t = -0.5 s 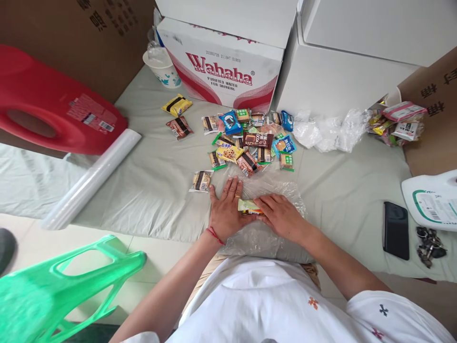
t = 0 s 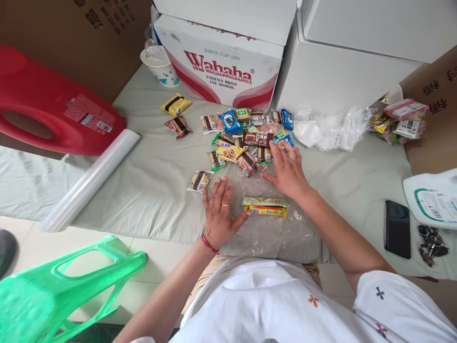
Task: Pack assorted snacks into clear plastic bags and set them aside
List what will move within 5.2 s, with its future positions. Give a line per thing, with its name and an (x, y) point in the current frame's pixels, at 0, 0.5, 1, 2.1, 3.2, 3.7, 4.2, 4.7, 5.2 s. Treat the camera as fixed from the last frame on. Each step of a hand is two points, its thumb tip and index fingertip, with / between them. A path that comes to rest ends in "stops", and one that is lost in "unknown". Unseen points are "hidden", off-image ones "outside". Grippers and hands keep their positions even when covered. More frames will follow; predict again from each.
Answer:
pale green snack stick: (264, 201) (260, 202) (265, 202) (254, 200) (273, 200) (273, 200) (274, 202) (250, 202) (244, 206)
yellow snack stick: (266, 211) (261, 210) (274, 212) (257, 210) (272, 211) (272, 211) (273, 213) (249, 214) (247, 216)
clear plastic sheet: (268, 217) (258, 217) (262, 215) (244, 211) (257, 203) (258, 202) (260, 204) (249, 205) (244, 208)
left hand: (249, 210)/(234, 183) (224, 205)/(232, 207) (255, 229)/(271, 225) (219, 211)/(212, 195) (264, 208)/(272, 200) (262, 209)/(272, 201) (262, 212)/(274, 204) (233, 200)/(239, 193) (225, 212)/(225, 213)
right hand: (264, 171)/(266, 148) (281, 213)/(272, 216) (285, 236)/(279, 226) (270, 194)/(267, 194) (286, 196)/(280, 197) (290, 199)/(292, 199) (285, 195)/(289, 201) (254, 219)/(254, 201) (254, 222)/(250, 204)

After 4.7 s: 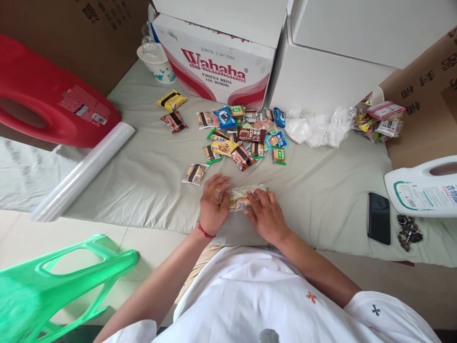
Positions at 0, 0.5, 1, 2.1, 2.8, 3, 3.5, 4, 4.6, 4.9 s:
pale green snack stick: (243, 193) (238, 197) (253, 192) (258, 193) hidden hidden hidden hidden hidden hidden
yellow snack stick: (243, 205) (241, 207) (249, 203) (256, 205) (252, 203) (251, 204) (259, 198) (259, 198) (360, 156) (360, 146)
clear plastic sheet: (243, 198) (238, 201) (250, 198) (256, 200) (251, 198) (251, 201) (258, 196) (256, 201) (358, 156) (360, 144)
left hand: (227, 190)/(234, 184) (219, 202)/(219, 204) (247, 190)/(247, 191) (253, 212)/(257, 196) (248, 195)/(250, 187) (247, 195)/(253, 193) (251, 198)/(253, 190) (262, 193)/(253, 180) (212, 200)/(214, 194) (200, 207)/(202, 203)
right hand: (248, 209)/(247, 193) (248, 213)/(244, 196) (249, 211)/(243, 200) (263, 213)/(254, 196) (258, 207)/(250, 193) (261, 205)/(248, 195) (264, 201)/(258, 194) (258, 204)/(256, 207) (359, 153)/(359, 164) (363, 125)/(351, 132)

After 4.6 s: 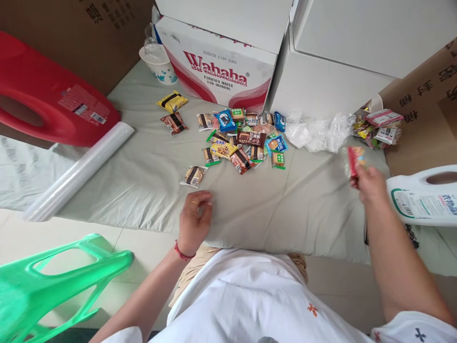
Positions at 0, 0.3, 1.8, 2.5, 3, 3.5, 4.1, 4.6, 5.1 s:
yellow snack stick: (358, 162) (360, 153) (368, 148) stops
clear plastic sheet: (356, 162) (360, 151) (370, 148) stops
clear plastic sheet: hidden hidden (301, 159) (318, 184) (273, 192) (266, 190) (260, 191) (257, 198) (256, 198)
crumpled plastic wad: (302, 133) (302, 133) (241, 190) (303, 140) stops
left hand: (210, 203)/(211, 197) (197, 210)/(199, 206) (234, 193)/(244, 193) (293, 164)/(285, 163) (271, 193)/(266, 199) (268, 199)/(265, 200) (243, 187)/(241, 194) (239, 190)/(240, 197) (259, 210)/(254, 212)
right hand: (357, 159)/(356, 170) (362, 132)/(349, 138) (295, 170)/(296, 172) (316, 194)/(317, 197) (274, 206)/(266, 205) (273, 200)/(268, 198) (279, 201)/(276, 200) (275, 193)/(275, 195) (269, 203)/(270, 193)

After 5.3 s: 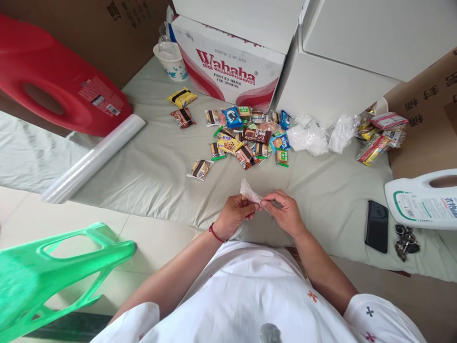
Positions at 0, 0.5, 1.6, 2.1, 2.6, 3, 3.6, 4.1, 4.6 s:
clear plastic sheet: (251, 193) (264, 197) (277, 188) (276, 191) (269, 192) (270, 201) (279, 215) (277, 218) (268, 208)
left hand: (263, 205)/(259, 207) (247, 206)/(243, 205) (260, 190)/(261, 199) (285, 218)/(268, 189) (255, 212)/(261, 211) (267, 214)/(267, 214) (271, 227)/(271, 230) (259, 224)/(255, 225) (235, 209)/(228, 199)
right hand: (263, 202)/(261, 205) (287, 189)/(286, 191) (271, 190)/(273, 195) (274, 197)/(274, 199) (273, 191)/(273, 197) (275, 199)/(274, 204) (283, 216)/(280, 220) (288, 209)/(286, 211) (289, 205)/(289, 208)

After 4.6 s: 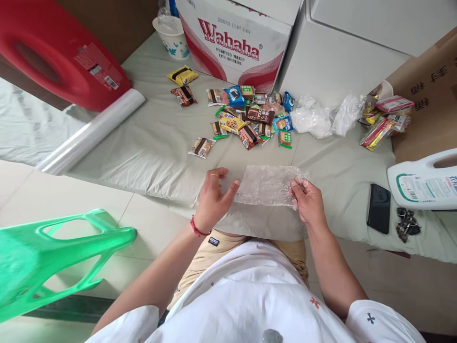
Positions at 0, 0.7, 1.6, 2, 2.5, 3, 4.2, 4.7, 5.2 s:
clear plastic sheet: (270, 186) (280, 186) (289, 190) (287, 186) (280, 190) (289, 196) (266, 176) (254, 187) (257, 191)
left hand: (237, 183)/(230, 174) (243, 182)/(244, 178) (275, 205)/(268, 213) (240, 186)/(238, 192) (223, 170)/(225, 174) (260, 165)/(256, 166) (290, 200)/(288, 208) (211, 200)/(214, 207) (257, 173)/(244, 164)
right hand: (291, 180)/(291, 186) (299, 186)/(299, 190) (308, 188)/(306, 192) (314, 183)/(313, 188) (304, 197)/(301, 200) (313, 204)/(309, 204) (294, 193)/(291, 199) (302, 198)/(302, 207) (264, 170)/(266, 170)

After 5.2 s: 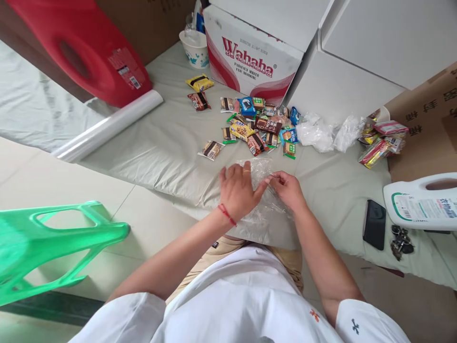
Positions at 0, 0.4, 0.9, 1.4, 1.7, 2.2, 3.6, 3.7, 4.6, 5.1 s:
clear plastic sheet: (264, 195) (262, 197) (265, 198) (261, 200) (261, 200) (261, 200) (261, 200) (261, 200) (261, 200) (253, 196)
green-edged snack packet with dark stripe: (271, 139) (271, 139) (271, 139) (271, 139) (276, 142) (253, 139) (255, 185) stops
red-brown snack packet with dark stripe: (256, 144) (256, 144) (256, 144) (256, 144) (256, 144) (254, 148) (261, 185) (261, 185) (261, 179) (260, 179)
white snack packet with dark stripe: (211, 150) (211, 150) (211, 150) (211, 150) (211, 150) (211, 150) (211, 150) (207, 152) (262, 185) (259, 185)
left hand: (264, 179)/(251, 168) (226, 168)/(225, 176) (256, 182)/(258, 177) (246, 178)/(247, 163) (245, 178)/(247, 163) unknown
right hand: (270, 176)/(271, 177) (294, 180)/(294, 185) (292, 177)/(290, 181) (284, 138)/(287, 142) (271, 146)/(281, 142) (246, 145)/(258, 138) (230, 154)/(219, 151) (218, 150)/(203, 144) (262, 192)/(253, 172) (264, 191)/(256, 185)

